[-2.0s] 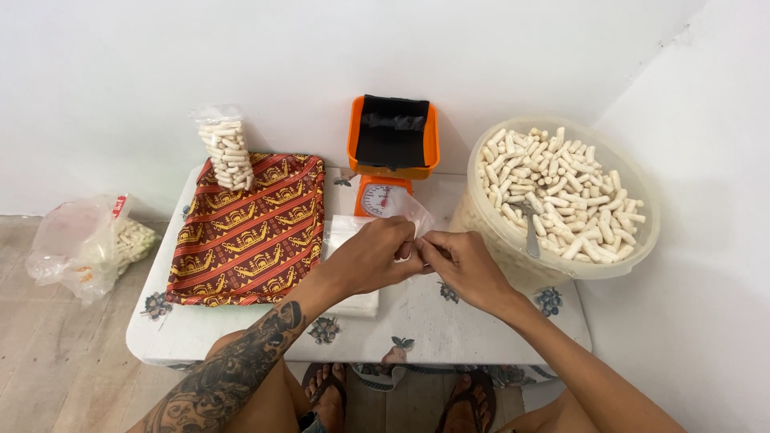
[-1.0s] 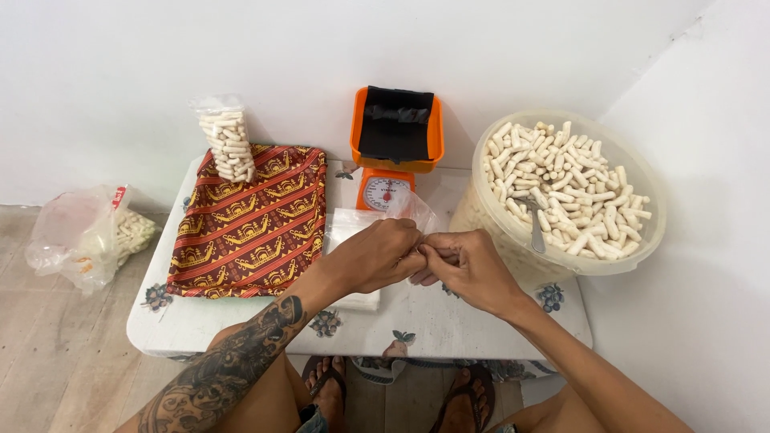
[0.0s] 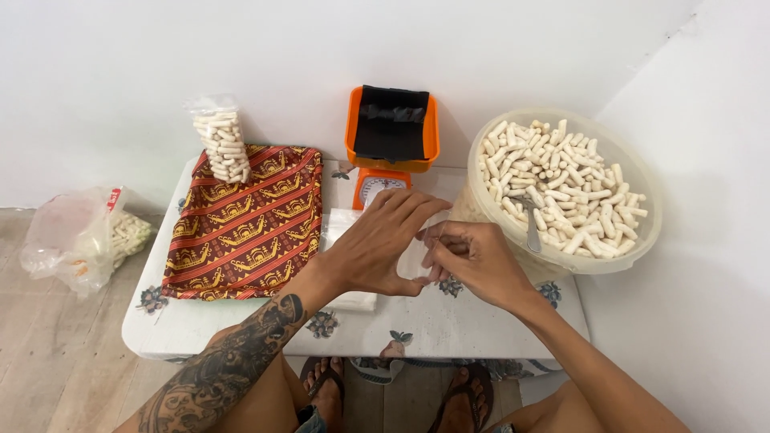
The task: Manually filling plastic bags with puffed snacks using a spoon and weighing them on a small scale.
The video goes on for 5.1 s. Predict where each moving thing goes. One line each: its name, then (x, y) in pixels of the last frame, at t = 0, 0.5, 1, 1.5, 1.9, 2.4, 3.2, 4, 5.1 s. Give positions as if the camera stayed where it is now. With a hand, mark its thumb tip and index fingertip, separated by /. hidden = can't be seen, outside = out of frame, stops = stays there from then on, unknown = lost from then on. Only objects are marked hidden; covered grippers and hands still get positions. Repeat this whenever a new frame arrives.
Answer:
small clear plastic zip bag: (415, 250) (417, 241) (414, 239) (415, 241) (393, 217) (390, 219) (415, 228) (438, 208) (439, 213)
long metal spoon: (531, 221) (531, 221) (531, 221) (531, 221) (531, 221) (531, 221) (531, 221) (558, 195) (668, 175)
left hand: (428, 283)/(449, 205) (434, 272)/(435, 190) (428, 274)/(432, 194) (430, 276)/(434, 197) (411, 259)/(412, 176) (412, 253)/(409, 176) (439, 273)/(431, 174) (464, 244)/(451, 167) (463, 247)/(454, 171)
right hand: (431, 248)/(423, 254) (432, 233)/(437, 224) (426, 249)/(415, 241) (431, 257)/(420, 217) (439, 232)/(423, 212) (429, 235)/(423, 206) (459, 218)/(463, 227) (549, 184)/(539, 183) (681, 154)/(662, 164)

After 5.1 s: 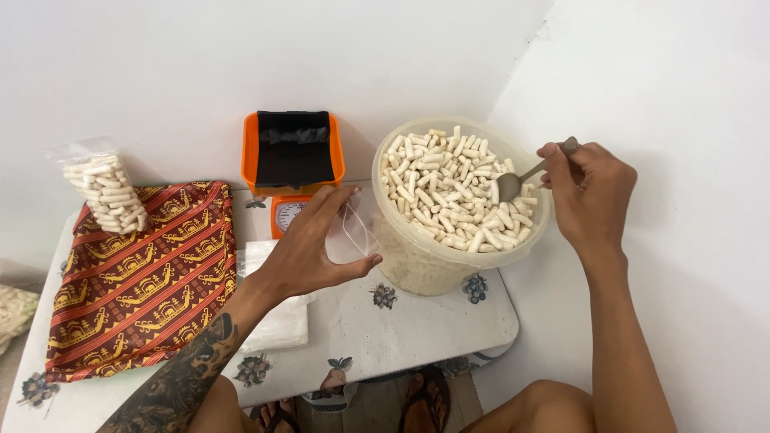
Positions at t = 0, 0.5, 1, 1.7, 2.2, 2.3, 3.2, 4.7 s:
small clear plastic zip bag: (351, 233) (352, 234) (357, 239) (363, 253) (356, 239) (358, 238) (361, 245) (356, 232)
long metal spoon: (534, 171) (510, 181) (518, 176) (425, 209) (360, 234) (356, 237) (355, 244) (475, 186)
left hand: (379, 264)/(359, 189) (381, 270)/(360, 194) (386, 274)/(368, 196) (386, 291)/(378, 211) (393, 270)/(368, 189) (392, 269)/(366, 188) (403, 286)/(383, 188) (384, 259)/(363, 186)
right hand: (550, 148)/(539, 157) (526, 163)/(513, 168) (549, 158)/(532, 164) (443, 176)/(437, 190) (391, 208)/(375, 217) (389, 217)/(367, 221) (386, 231)/(373, 231) (514, 159)/(503, 158)

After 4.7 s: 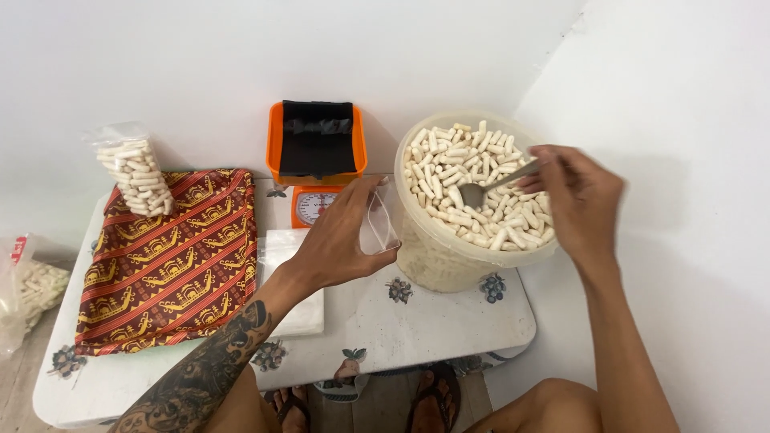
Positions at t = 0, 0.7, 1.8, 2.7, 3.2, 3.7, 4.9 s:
small clear plastic zip bag: (377, 224) (377, 228) (389, 231) (387, 236) (379, 228) stops
long metal spoon: (505, 180) (513, 178) (474, 187) (391, 240) (464, 188) (492, 174) (500, 176)
left hand: (404, 251)/(386, 177) (405, 257)/(388, 181) (409, 256)/(394, 188) (417, 262)/(399, 194) (398, 256)/(390, 193) (405, 259)/(384, 192) (400, 252)/(386, 194)
right hand: (544, 155)/(532, 153) (542, 154)/(521, 162) (507, 160)/(489, 169) (404, 236)/(393, 235) (513, 167)/(503, 161) (520, 155)/(510, 160) (540, 149)/(528, 157)

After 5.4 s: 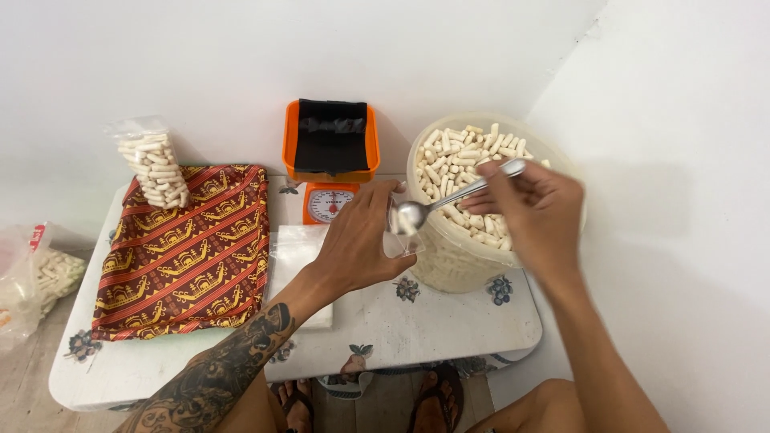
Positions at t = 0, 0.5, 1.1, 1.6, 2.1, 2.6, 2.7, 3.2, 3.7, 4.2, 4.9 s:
long metal spoon: (457, 195) (404, 216) (400, 226) (411, 217) (529, 170) (506, 177) (506, 179) (512, 180) (515, 185) (498, 186) (415, 208)
left hand: (419, 254)/(401, 188) (418, 250)/(395, 183) (422, 254)/(407, 188) (417, 254)/(405, 190) (404, 252)/(395, 196) (414, 256)/(397, 193) (414, 257)/(397, 193) (414, 258)/(398, 195) (415, 259)/(399, 195) (412, 265)/(405, 210) (420, 254)/(399, 192)
right hand: (487, 171)/(479, 176) (430, 207)/(407, 204) (429, 217)/(409, 216) (438, 215)/(421, 211) (581, 145)/(559, 149) (547, 155)/(526, 161) (547, 159)/(526, 164) (554, 153)/(532, 161) (559, 158)/(538, 164) (542, 147)/(521, 162) (440, 197)/(424, 193)

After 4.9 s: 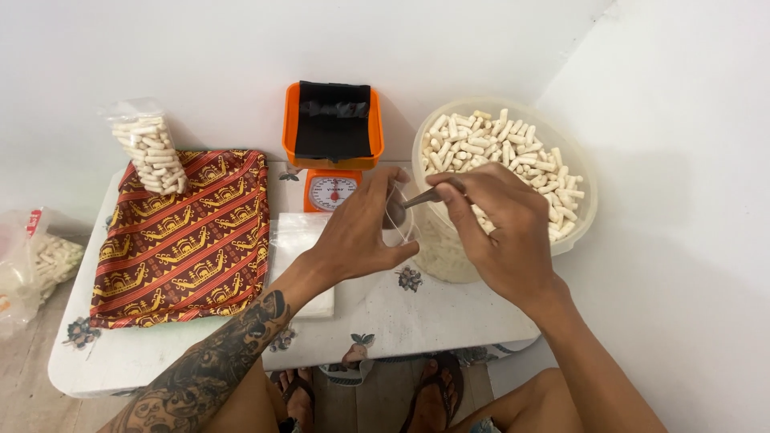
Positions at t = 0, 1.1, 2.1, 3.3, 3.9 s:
small clear plastic zip bag: (397, 218) (396, 222) (380, 213) (356, 207) (351, 191)
long metal spoon: (421, 198) (401, 219) (488, 205) stops
left hand: (424, 246)/(403, 181) (416, 247)/(410, 192) (408, 238)/(389, 180) (388, 224)/(364, 176) (404, 214)/(335, 142)
right hand: (447, 186)/(430, 183) (414, 220)/(392, 213) (489, 227)/(487, 210) (442, 428)/(445, 399) (364, 239)/(345, 213)

